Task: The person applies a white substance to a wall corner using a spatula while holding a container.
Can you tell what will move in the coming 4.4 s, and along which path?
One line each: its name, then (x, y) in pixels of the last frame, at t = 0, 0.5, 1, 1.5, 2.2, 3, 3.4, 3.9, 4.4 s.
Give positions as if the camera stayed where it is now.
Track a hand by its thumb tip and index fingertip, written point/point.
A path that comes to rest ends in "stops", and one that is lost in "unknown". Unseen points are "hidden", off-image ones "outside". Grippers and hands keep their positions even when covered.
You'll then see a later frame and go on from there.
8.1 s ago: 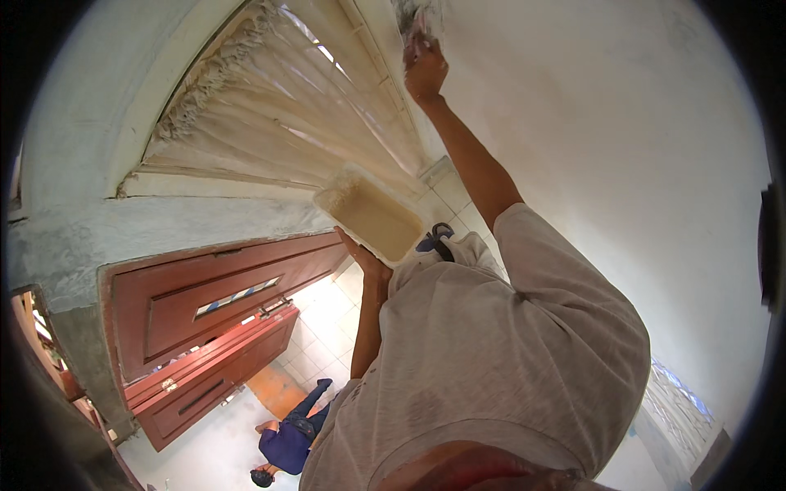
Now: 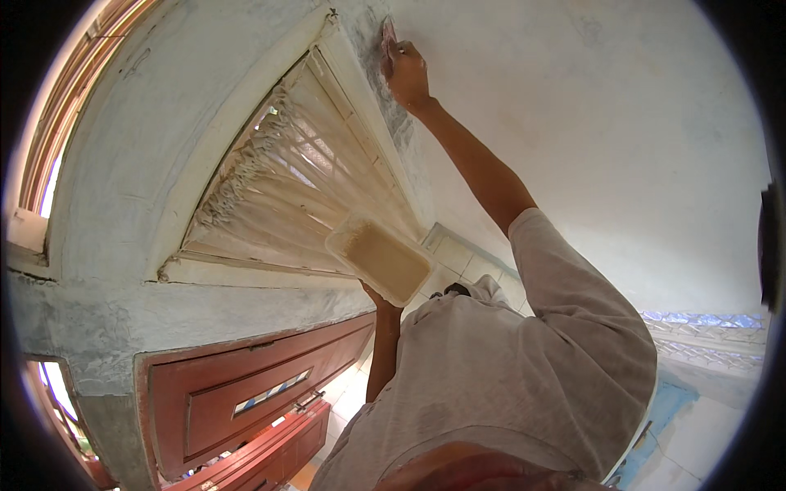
red plastic spatula: (388, 39) (383, 41) (381, 32) (379, 8) (357, 32) (409, 79) (384, 122) (429, 141) (412, 173)
right hand: (387, 59)/(386, 43) (385, 62)/(381, 45) (378, 51)/(377, 35) (381, 24)/(382, 10) (361, 52)/(356, 35) (408, 85)/(406, 75) (387, 129)/(379, 110) (433, 145)/(432, 137) (411, 178)/(410, 165)

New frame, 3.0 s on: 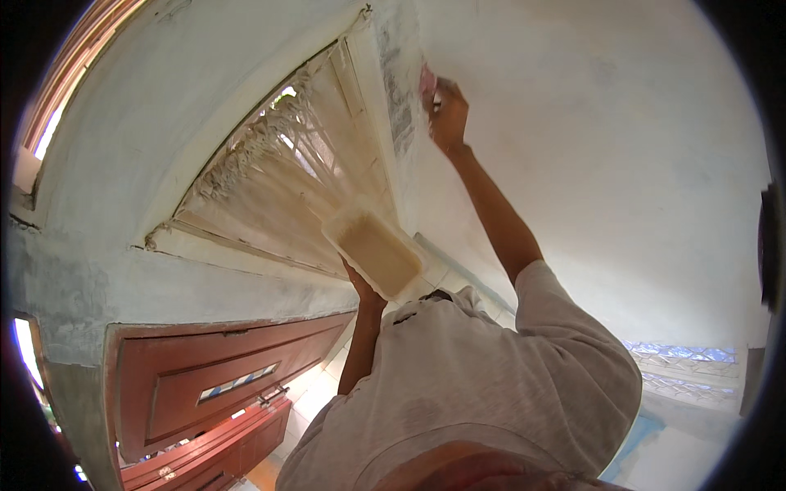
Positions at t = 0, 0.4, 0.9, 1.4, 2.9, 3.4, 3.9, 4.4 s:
red plastic spatula: (427, 85) (394, 122) (431, 149) (409, 178) (399, 147) (395, 136) (405, 146) (396, 164)
right hand: (426, 91)/(425, 81) (396, 129)/(392, 110) (434, 154)/(434, 145) (407, 182)/(408, 170) (389, 154)/(389, 137) (387, 144)/(388, 129) (399, 151)/(397, 139) (388, 172)/(387, 162)

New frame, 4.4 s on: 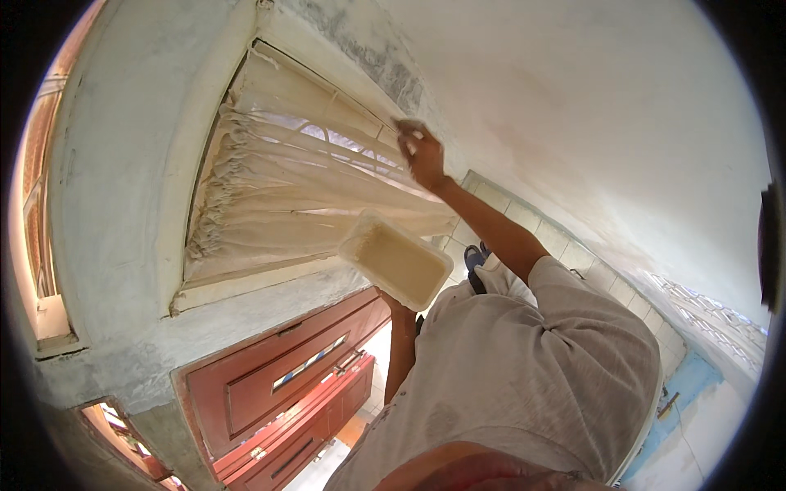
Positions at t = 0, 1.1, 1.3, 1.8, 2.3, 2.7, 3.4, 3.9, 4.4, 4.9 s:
rectangular plastic putty container: hidden hidden hidden hidden (403, 241) (404, 234) (439, 214) (445, 218) (450, 207) (462, 191)
red plastic spatula: (405, 128) (427, 149) (438, 97) (440, 129) outside (398, 59) (449, 220) (445, 225) (474, 219) (488, 206)
right hand: (399, 139)/(394, 128) (424, 154)/(422, 142) (438, 102)/(437, 92) (443, 136)/(441, 125) outside (417, 66)/(415, 55) (447, 227)/(444, 211) (450, 229)/(449, 212) (491, 226)/(493, 216) (502, 213)/(510, 206)

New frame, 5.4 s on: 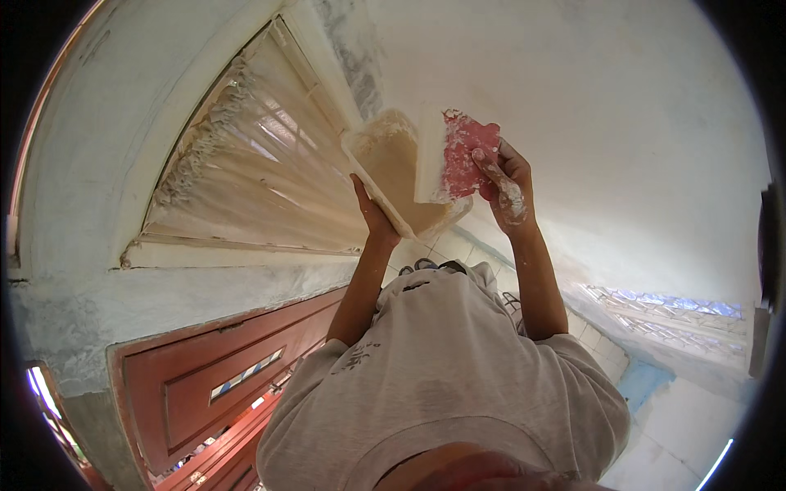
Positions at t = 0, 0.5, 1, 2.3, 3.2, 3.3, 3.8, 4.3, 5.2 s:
rectangular plastic putty container: (399, 174) (384, 115) (366, 138) (375, 145) (372, 148) (379, 146) (372, 152) (363, 166) (366, 168)
red plastic spatula: (458, 156) outside outside outside outside outside outside outside outside
left hand: (351, 176)/(382, 160) (326, 137)/(349, 113) (313, 162)/(335, 138) (325, 165)/(350, 142) (320, 171)/(345, 145) (324, 169)/(349, 143) (322, 173)/(349, 149) (315, 187)/(340, 162) (317, 190)/(340, 166)
right hand: (476, 152)/(469, 142) outside (336, 7)/outside outside outside outside outside outside outside

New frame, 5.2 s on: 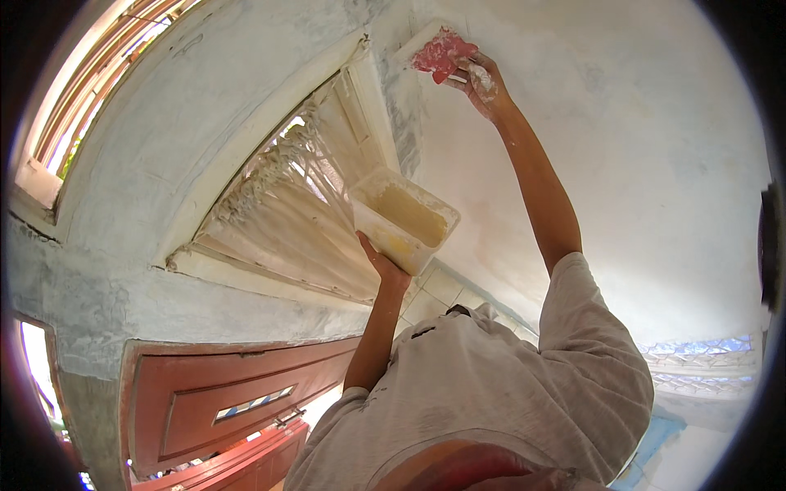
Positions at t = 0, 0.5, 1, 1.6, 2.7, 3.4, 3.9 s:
red plastic spatula: (438, 53) (390, 47) (424, 41) (414, 70) (411, 41) (384, 64) (385, 64)
right hand: (457, 58)/(449, 49) (395, 68)/(397, 53) (421, 56)/(423, 42) (413, 86)/(413, 74) (409, 57)/(411, 43) (400, 87)/(396, 66) (389, 98)/(386, 76)

